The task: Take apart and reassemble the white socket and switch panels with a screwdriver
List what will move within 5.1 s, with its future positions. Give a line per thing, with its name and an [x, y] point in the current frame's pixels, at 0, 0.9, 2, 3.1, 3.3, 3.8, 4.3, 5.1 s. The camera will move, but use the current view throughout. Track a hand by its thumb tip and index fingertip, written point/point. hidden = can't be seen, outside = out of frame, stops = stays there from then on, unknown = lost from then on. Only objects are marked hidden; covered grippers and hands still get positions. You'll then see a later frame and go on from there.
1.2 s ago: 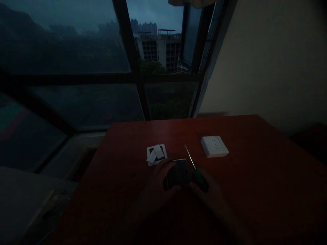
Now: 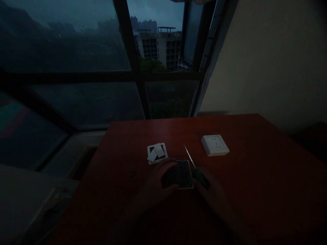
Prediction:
left hand: [178, 187]/[178, 164] [177, 186]/[178, 165] [171, 182]/[172, 163] [139, 181]/[143, 180] [152, 184]/[156, 183] [178, 171]/[183, 169] [184, 172]/[187, 172] [179, 178]/[180, 161]

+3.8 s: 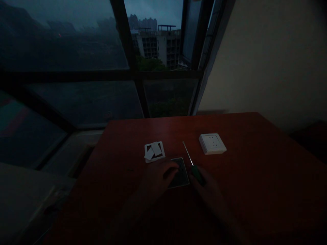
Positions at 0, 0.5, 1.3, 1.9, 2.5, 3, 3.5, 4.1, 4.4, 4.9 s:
green-handled screwdriver: [193, 166] [192, 166] [193, 166] [211, 154] [204, 153] [202, 154] [201, 155] [197, 159] stops
left hand: [174, 170]/[179, 168] [181, 170]/[184, 170] [175, 177]/[177, 160] [178, 191]/[176, 160] stops
right hand: [191, 176]/[190, 170] [191, 176]/[188, 170] [192, 176]/[189, 169] [223, 171]/[217, 156] [207, 146]/[210, 140] [206, 145]/[209, 139] [203, 149]/[206, 144] [194, 157]/[198, 148] [193, 154]/[201, 151] [196, 156]/[197, 151]

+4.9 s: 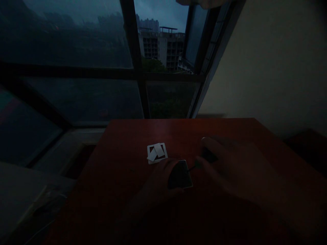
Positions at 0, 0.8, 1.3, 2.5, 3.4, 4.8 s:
right hand: [202, 158]/[204, 154] [207, 162]/[201, 154] [203, 159]/[203, 153] [196, 156]/[196, 151] [195, 155]/[196, 151] [202, 154]/[201, 152]

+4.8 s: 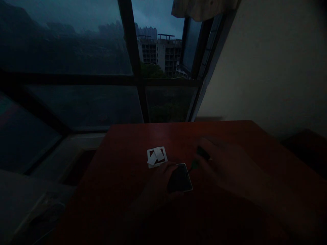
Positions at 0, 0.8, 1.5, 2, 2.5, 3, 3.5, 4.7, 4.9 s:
green-handled screwdriver: [197, 161] [195, 163] [198, 164] [197, 164] [196, 164] [198, 166] [205, 161] [201, 165] [201, 165]
left hand: [182, 197]/[180, 168] [180, 197]/[180, 167] [178, 196]/[179, 166] [178, 195]/[179, 166] [179, 194]/[179, 166] [180, 195]/[179, 165] [154, 175]/[155, 164] [152, 177]/[155, 175] [164, 174]/[168, 172]
right hand: [201, 157]/[200, 155] [204, 162]/[197, 159] [196, 155]/[201, 154] [196, 158]/[200, 157] [193, 162]/[199, 158] [195, 162]/[201, 158] [217, 154]/[218, 157] [214, 167]/[207, 167] [214, 167]/[206, 167]

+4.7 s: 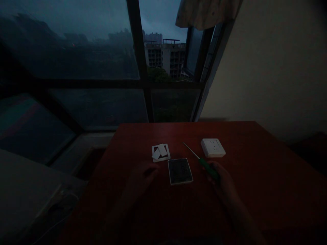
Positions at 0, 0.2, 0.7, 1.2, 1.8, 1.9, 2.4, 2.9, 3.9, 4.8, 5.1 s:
green-handled screwdriver: [202, 161] [201, 162] [200, 162] [201, 161] [203, 160] [203, 159] [199, 160] [195, 163] [180, 156] [174, 156] [176, 154]
left hand: [156, 170]/[159, 169] [167, 168]/[170, 167] [170, 171]/[175, 170] [171, 171]/[174, 170] [170, 172]/[171, 162] [173, 177]/[171, 160] [176, 185]/[173, 161] stops
right hand: [214, 163]/[208, 164] [213, 163]/[207, 164] [213, 164]/[206, 164] [213, 164]/[207, 164] [212, 168]/[208, 163] [214, 168]/[210, 161] [204, 156]/[203, 153] [198, 159]/[197, 157] [179, 156]/[179, 150] [174, 150]/[173, 146] [176, 150]/[174, 143]

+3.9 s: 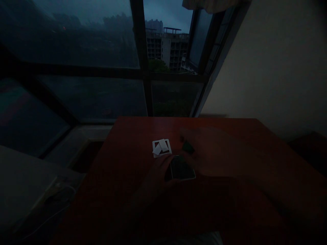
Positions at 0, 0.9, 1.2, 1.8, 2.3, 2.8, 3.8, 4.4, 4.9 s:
green-handled screwdriver: [185, 152] [179, 152] [181, 150] [183, 150] [181, 149] [181, 149] [180, 146] stops
left hand: [177, 181]/[175, 156] [178, 180]/[175, 156] [177, 181]/[175, 156] [177, 181]/[175, 156] [177, 181]/[175, 156] [177, 180]/[175, 156] [176, 175]/[172, 153] stops
right hand: [184, 153]/[184, 145] [178, 146]/[177, 142] [181, 145]/[178, 139] [180, 145]/[182, 137] [180, 146]/[177, 138] [181, 143]/[178, 137] [179, 143]/[178, 137] [176, 142]/[177, 138] [176, 142]/[174, 135]

